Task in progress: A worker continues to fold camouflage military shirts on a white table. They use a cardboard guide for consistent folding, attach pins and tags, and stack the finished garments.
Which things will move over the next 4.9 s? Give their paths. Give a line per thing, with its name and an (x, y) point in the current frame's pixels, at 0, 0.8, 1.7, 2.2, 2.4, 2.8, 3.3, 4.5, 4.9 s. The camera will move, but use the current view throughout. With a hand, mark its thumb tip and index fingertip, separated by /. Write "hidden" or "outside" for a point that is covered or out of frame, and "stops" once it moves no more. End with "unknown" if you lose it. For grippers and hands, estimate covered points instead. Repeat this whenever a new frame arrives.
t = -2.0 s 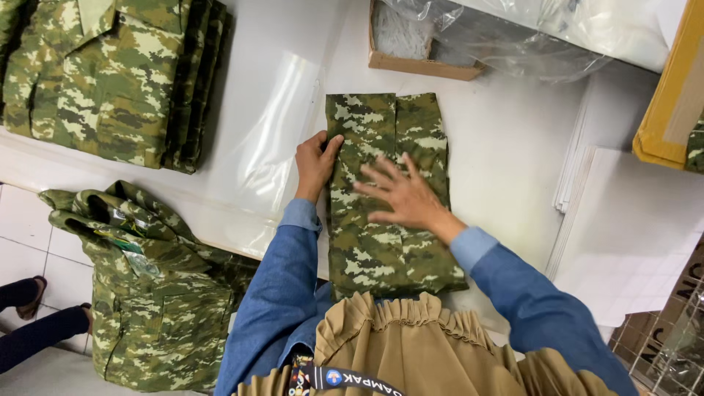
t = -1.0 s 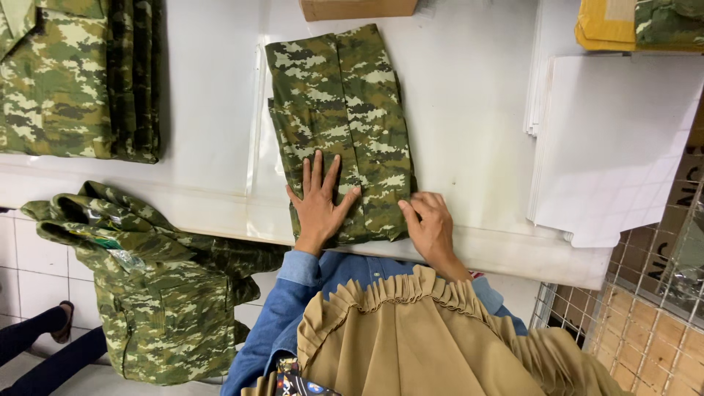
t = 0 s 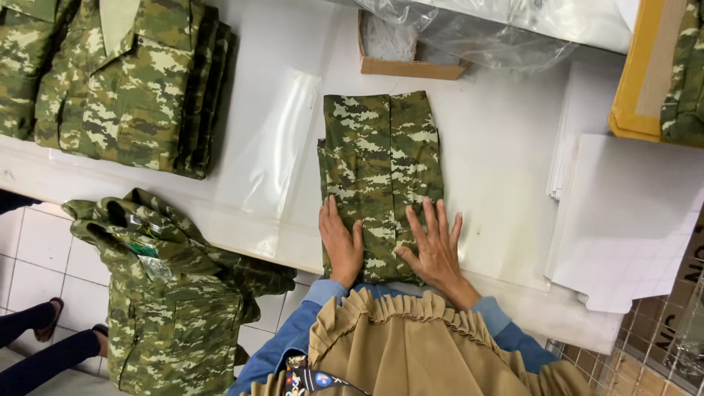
folded camouflage shirt: (382, 187) (386, 181) (391, 180) (394, 180) (391, 182) (389, 193) (386, 205) (380, 205) (380, 209)
left hand: (358, 224)/(331, 201) (363, 172)/(346, 170) (358, 144)/(338, 163) (386, 135)/(347, 167) (356, 146)/(349, 137) (335, 139)/(333, 150) (337, 150)/(333, 130) (330, 160)/(327, 166) (330, 158)/(331, 157)
right hand: (395, 254)/(407, 213) (363, 168)/(361, 138) (386, 190)/(406, 180) (381, 156)/(411, 158) (397, 146)/(416, 152) (357, 144)/(369, 150) (357, 151)/(364, 149) (374, 41)/(372, 47) (341, 164)/(342, 164)

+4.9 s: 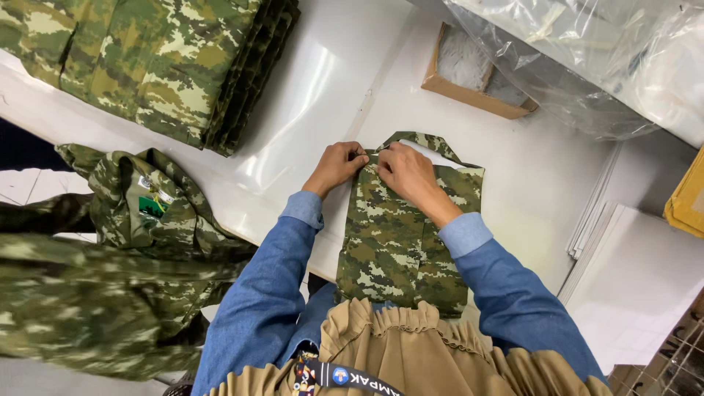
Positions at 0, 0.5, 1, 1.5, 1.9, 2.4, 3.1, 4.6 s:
small clear plastic clip: hidden (367, 152) (369, 154) (368, 158) hidden hidden (339, 167) (339, 167)
left hand: (369, 163)/(369, 162) (371, 162)/(370, 159) (371, 165)/(369, 162) (369, 163)/(367, 161) (382, 153)/(386, 137) (405, 155)/(405, 153) (450, 187)/(458, 169) (435, 161)/(420, 163)
right hand: (384, 174)/(385, 174) (376, 151)/(371, 149) (373, 149)/(371, 153) (374, 166)/(369, 160) (413, 167)/(408, 153) (400, 173)/(400, 160) (466, 179)/(470, 169) (450, 161)/(447, 163)

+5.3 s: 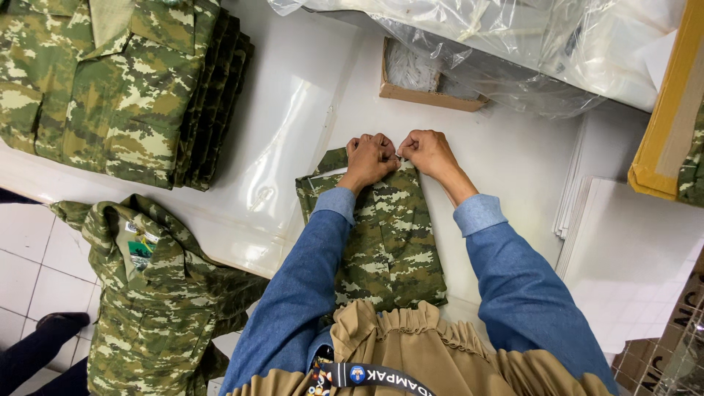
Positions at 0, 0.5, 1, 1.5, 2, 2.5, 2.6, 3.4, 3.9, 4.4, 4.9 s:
folded camouflage shirt: (376, 229) (376, 229) (375, 231) (374, 231) (366, 230) (329, 200) (338, 204) (347, 186) (352, 194) stops
left hand: (400, 169)/(392, 168) (398, 170)/(393, 170) (400, 169)/(393, 170) (401, 168)/(391, 171) (315, 281)/(289, 268) (344, 305)/(356, 286) (361, 322)/(368, 312) (361, 117)/(361, 98) (371, 151)/(393, 130) (372, 167)/(390, 126) (382, 118)/(388, 115)
right hand: (401, 156)/(401, 154) (399, 159)/(403, 154) (401, 167)/(396, 160) (407, 176)/(398, 164) (432, 237)/(436, 220) (299, 271)/(314, 246) (285, 272)/(290, 234) (393, 151)/(413, 135) (372, 197)/(374, 202) stops

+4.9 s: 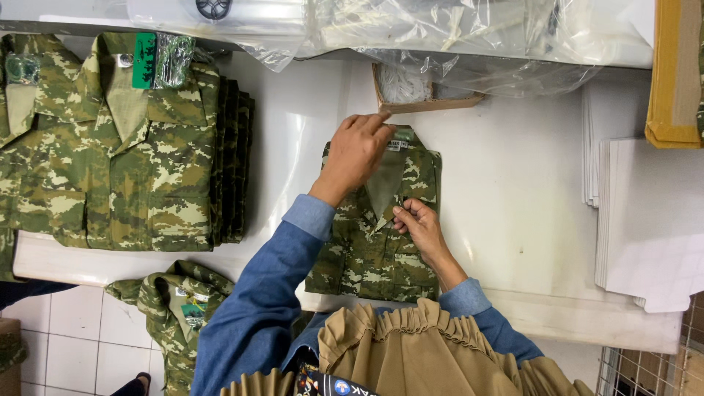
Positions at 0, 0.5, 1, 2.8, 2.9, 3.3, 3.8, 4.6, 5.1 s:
folded camouflage shirt: (376, 218) (375, 216) (373, 212) outside outside hidden hidden hidden hidden
camouflage shirt with green tag: (187, 341) (187, 341) (187, 341) (187, 341) (187, 341) (187, 341) (219, 359) (353, 394) (510, 289)
left hand: (388, 139)/(393, 135) (393, 207)/(398, 190) (331, 204)/(306, 183) (624, 279)/(623, 265) (502, 328)/(503, 308) outside outside outside (320, 385)/(309, 395)
right hand: (396, 213)/(399, 220) (403, 214)/(404, 220) (377, 187)/(387, 158) unknown

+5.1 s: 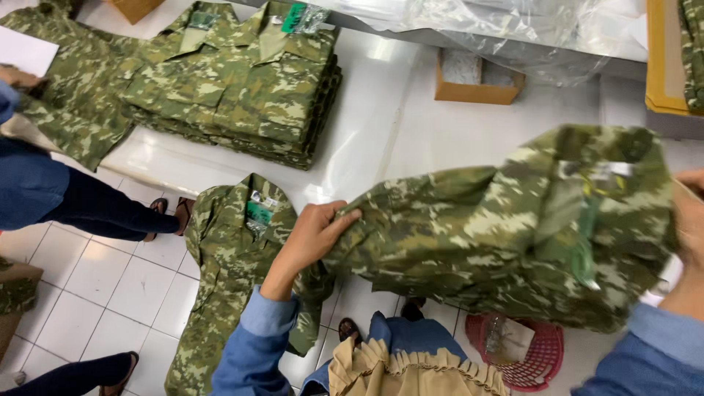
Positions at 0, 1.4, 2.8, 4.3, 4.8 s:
camouflage shirt with green tag: (517, 236) (447, 239) (445, 244) outside (482, 196)
left hand: (357, 221)/(344, 237) (449, 200)/(437, 174) (414, 166)/(406, 165) unknown
right hand: (636, 165)/(644, 171) (577, 271)/(579, 263) (537, 193)/(543, 192) outside (416, 212)/(427, 189)

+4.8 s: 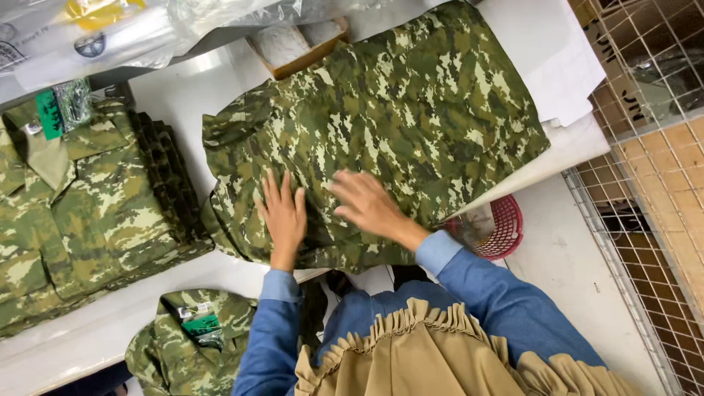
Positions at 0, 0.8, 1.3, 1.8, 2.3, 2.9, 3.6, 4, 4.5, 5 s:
camouflage shirt with green tag: (380, 148) (384, 156) (377, 163) (386, 149) (380, 170) (377, 130) (381, 139) (378, 136) (369, 146) (372, 154)
left hand: (297, 192)/(284, 176) (305, 215)/(290, 201) (305, 213)/(289, 200) (248, 122)/(240, 120) (305, 86)/(295, 117) (233, 94)/(194, 78) (288, 117)/(266, 101) (340, 159)/(317, 139) (355, 188)/(333, 174) (361, 192)/(335, 178)
right hand: (336, 216)/(330, 188) (466, 159)/(469, 135) (580, 179)/(598, 171) (405, 80)/(388, 56) (445, 179)/(430, 171) (450, 87)/(444, 89) (473, 24)/(482, 23) (486, 67)/(501, 71) (502, 127)/(510, 119) (507, 116)/(523, 120)

